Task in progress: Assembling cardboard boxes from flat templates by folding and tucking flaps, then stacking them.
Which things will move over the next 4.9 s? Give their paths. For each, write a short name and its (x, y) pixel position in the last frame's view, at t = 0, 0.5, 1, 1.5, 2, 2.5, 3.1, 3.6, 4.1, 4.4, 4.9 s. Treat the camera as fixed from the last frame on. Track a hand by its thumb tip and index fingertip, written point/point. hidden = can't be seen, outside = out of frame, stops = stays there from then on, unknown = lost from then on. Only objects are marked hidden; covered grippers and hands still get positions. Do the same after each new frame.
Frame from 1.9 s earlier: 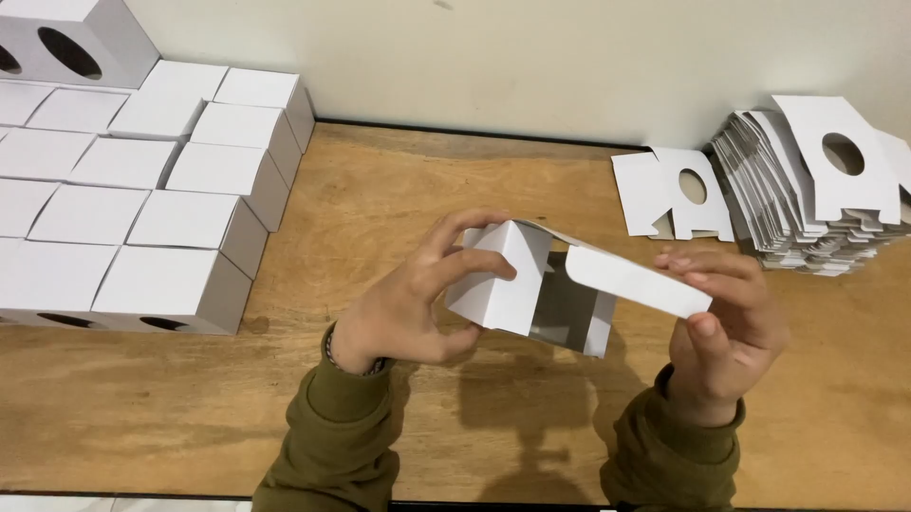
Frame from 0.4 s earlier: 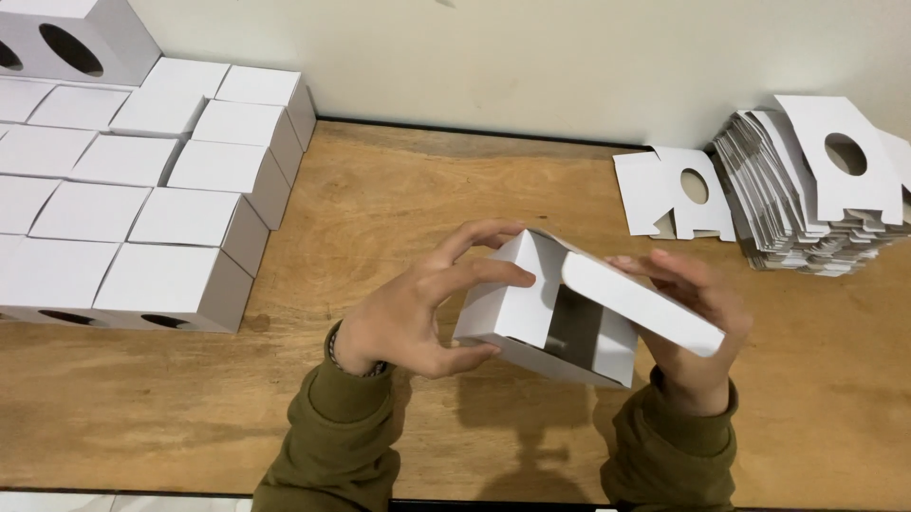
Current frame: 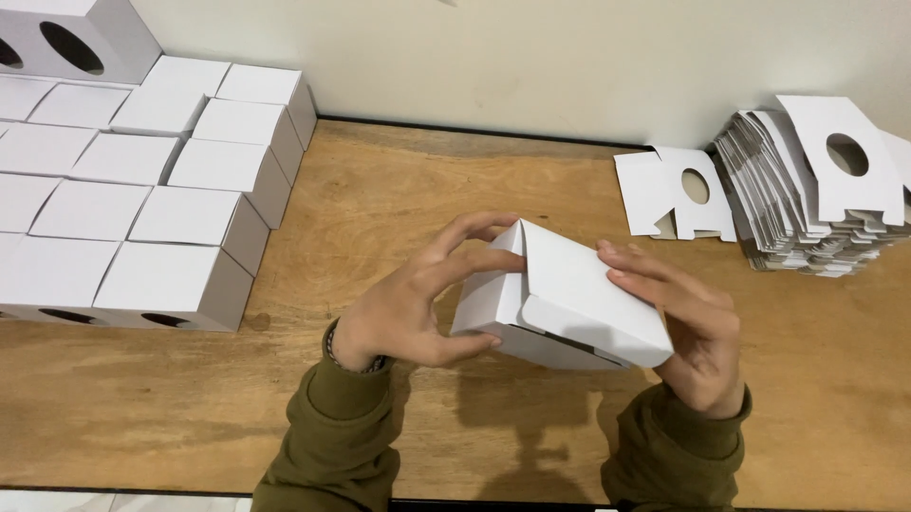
white cardboard box with oval window: (555, 302) (551, 297) (547, 295) (546, 294) (543, 293) (540, 288) (537, 298) (535, 300) (538, 303) (553, 285) (571, 287)
left hand: (500, 340)/(523, 267) (494, 334)/(507, 269) (492, 336)/(507, 264) (495, 336)/(509, 267) (496, 336)/(513, 271) (500, 331)/(518, 267) (511, 339)/(537, 276) (514, 341)/(539, 280) (515, 343)/(542, 287) (504, 329)/(522, 259) (516, 336)/(529, 256)
right hand: (633, 330)/(617, 277) (627, 360)/(605, 296) (608, 344)/(603, 291) (600, 343)/(589, 339) (603, 338)/(589, 339) (581, 330)/(582, 317) (560, 323)/(550, 324) (559, 322)/(540, 321) (562, 332)/(541, 336) (578, 353)/(587, 302) (601, 337)/(638, 287)

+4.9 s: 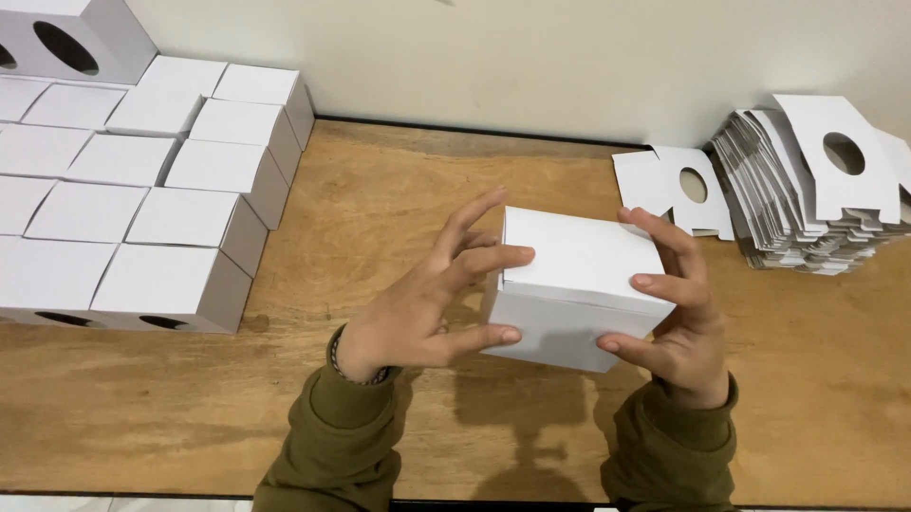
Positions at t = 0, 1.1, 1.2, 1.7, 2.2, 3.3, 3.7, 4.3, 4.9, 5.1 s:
white cardboard box with oval window: (572, 287) (575, 292) (578, 297) (573, 305) (567, 271) (575, 244) (576, 244) (574, 252) (635, 245) (617, 267)
left hand: (517, 337)/(531, 256) (517, 348)/(531, 275) (516, 354)/(530, 273) (495, 330)/(522, 303) (514, 279)/(510, 230) (554, 315)/(549, 298) (556, 308)/(553, 304) (526, 312)/(527, 299) (559, 319)/(568, 295) (526, 297)/(504, 234)
right hand: (602, 336)/(639, 287) (601, 353)/(634, 316) (606, 357)/(651, 296) (600, 368)/(637, 311) (548, 350)/(576, 317) (583, 317)/(593, 306) (579, 304)/(589, 303) (622, 332)/(632, 306) (596, 352)/(631, 292) (616, 342)/(649, 282)

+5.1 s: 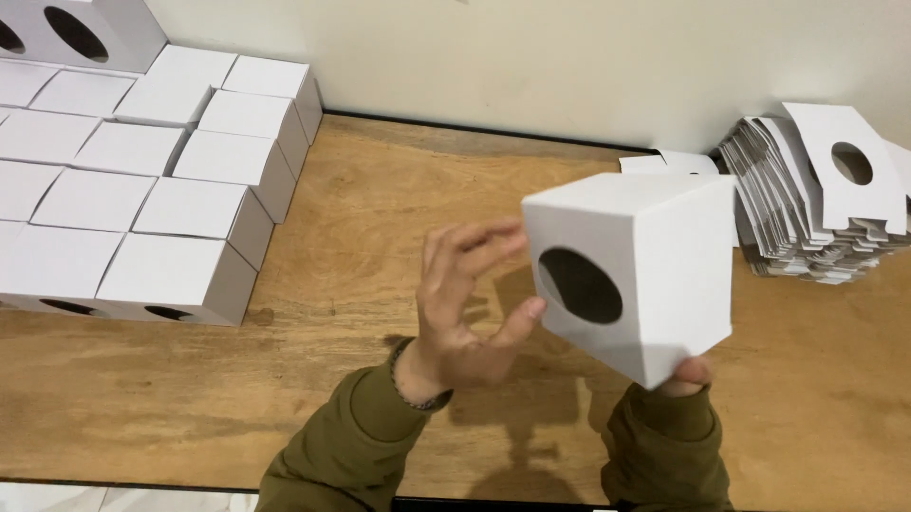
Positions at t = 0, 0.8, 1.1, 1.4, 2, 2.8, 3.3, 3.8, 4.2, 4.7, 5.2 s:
white cardboard box with oval window: (631, 270) (618, 256) (470, 241) (300, 217) outside outside outside (21, 18) stops
white cardboard box template with oval window: (675, 165) (675, 165) (675, 165) (675, 165) (675, 165) (675, 165) (675, 165) (675, 165) (675, 165) (675, 165) (880, 85)
left hand: (540, 299)/(520, 234) (534, 326)/(521, 300) (395, 336)/(372, 299) (240, 296)/(213, 272) outside outside outside (152, 160)/(153, 123) (512, 196)/(509, 182) (649, 199)/(622, 170) (671, 221)/(635, 167)
right hand: (621, 346)/(655, 287) (742, 308)/(691, 284) (542, 316)/(551, 260) (368, 295)/(365, 234) (53, 112)/(24, 70) (4, 94)/outside (3, 85)/(5, 52) (232, 99)/(207, 62) (598, 153)/(592, 132) (716, 233)/(728, 218) (717, 228)/(751, 234)

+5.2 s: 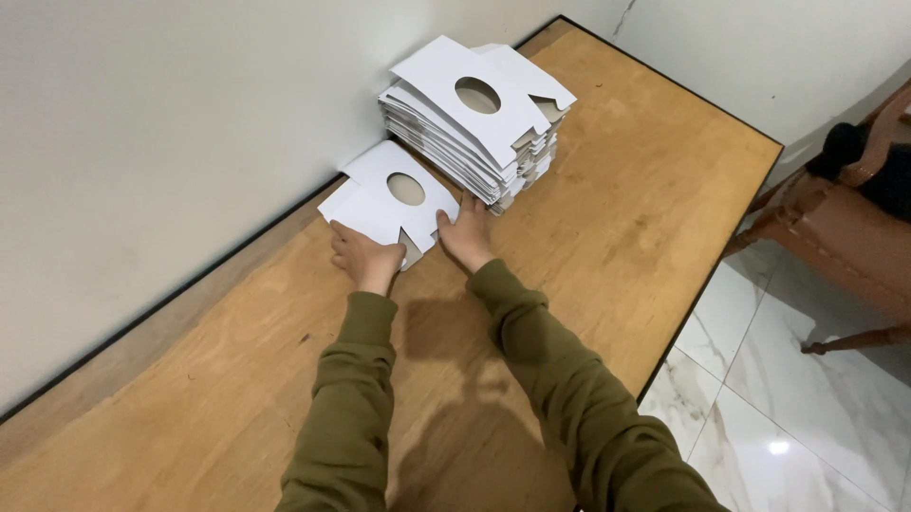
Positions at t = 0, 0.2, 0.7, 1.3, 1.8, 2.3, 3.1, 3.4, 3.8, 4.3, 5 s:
white cardboard box template with oval window: (390, 203) (383, 207) (359, 331) outside outside hidden hidden hidden hidden outside outside
left hand: (402, 248)/(331, 227) (396, 264)/(322, 229) (346, 454)/(332, 292) outside outside outside outside outside outside outside outside
right hand: (439, 216)/(465, 194) (429, 212)/(436, 210) (404, 304)/(414, 240) outside/(168, 446) outside/(172, 447) outside/(206, 420) outside/(181, 488) outside/(171, 485) outside/(171, 486) outside/(213, 470) (284, 509)/(259, 504)

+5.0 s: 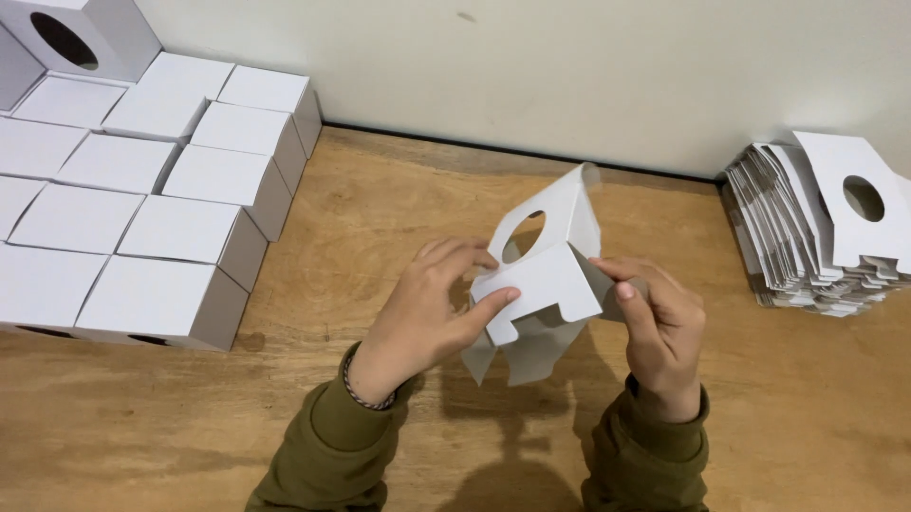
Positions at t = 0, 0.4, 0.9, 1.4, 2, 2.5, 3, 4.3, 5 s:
white cardboard box template with oval window: (538, 277) (534, 286) (519, 292) (527, 323) (539, 289) (539, 285) (530, 285) (512, 266) (516, 263)
left hand: (508, 297)/(501, 267) (507, 290)/(508, 277) (485, 274)/(489, 281) (510, 311)/(517, 250) (513, 285)/(499, 233) (514, 280)/(485, 216) (522, 293)/(501, 229) (516, 301)/(512, 243) (532, 309)/(523, 251)
right hand: (621, 281)/(596, 267) (631, 280)/(602, 270) (617, 286)/(589, 271) (610, 285)/(587, 278) (582, 301)/(638, 229) (609, 291)/(585, 276) (566, 301)/(574, 295) (547, 313)/(543, 301) (541, 317)/(581, 282)

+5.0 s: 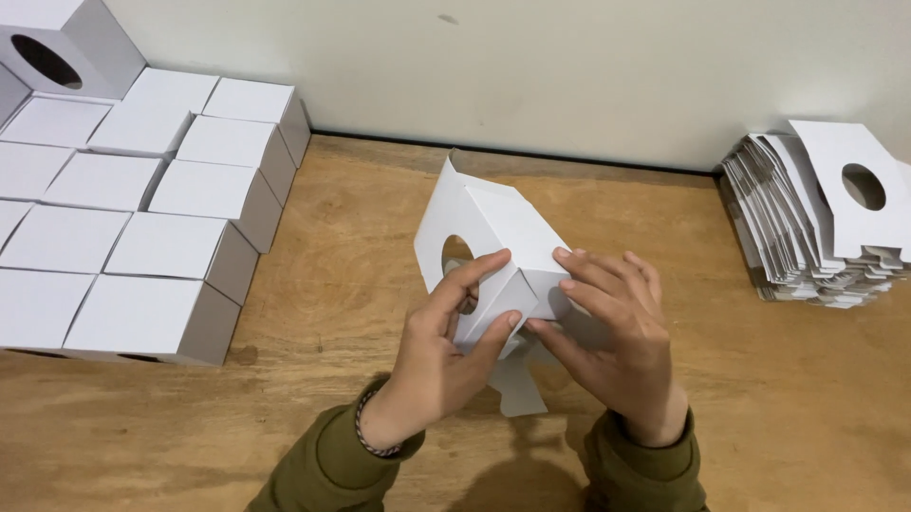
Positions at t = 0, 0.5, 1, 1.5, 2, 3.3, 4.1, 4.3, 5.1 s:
left hand: (515, 316)/(504, 258) (506, 313)/(495, 250) (524, 326)/(522, 274) (527, 327)/(523, 276) (457, 273)/(431, 221) (492, 305)/(428, 232) (507, 319)/(439, 246) (507, 319)/(439, 245) (505, 318)/(458, 251)
right hand: (527, 324)/(564, 288) (539, 318)/(553, 285) (575, 293)/(571, 285) (570, 297)/(565, 295) (595, 311)/(577, 313) (563, 339)/(584, 331) (548, 315)/(556, 311) (547, 314)/(556, 310) (548, 318)/(564, 308)

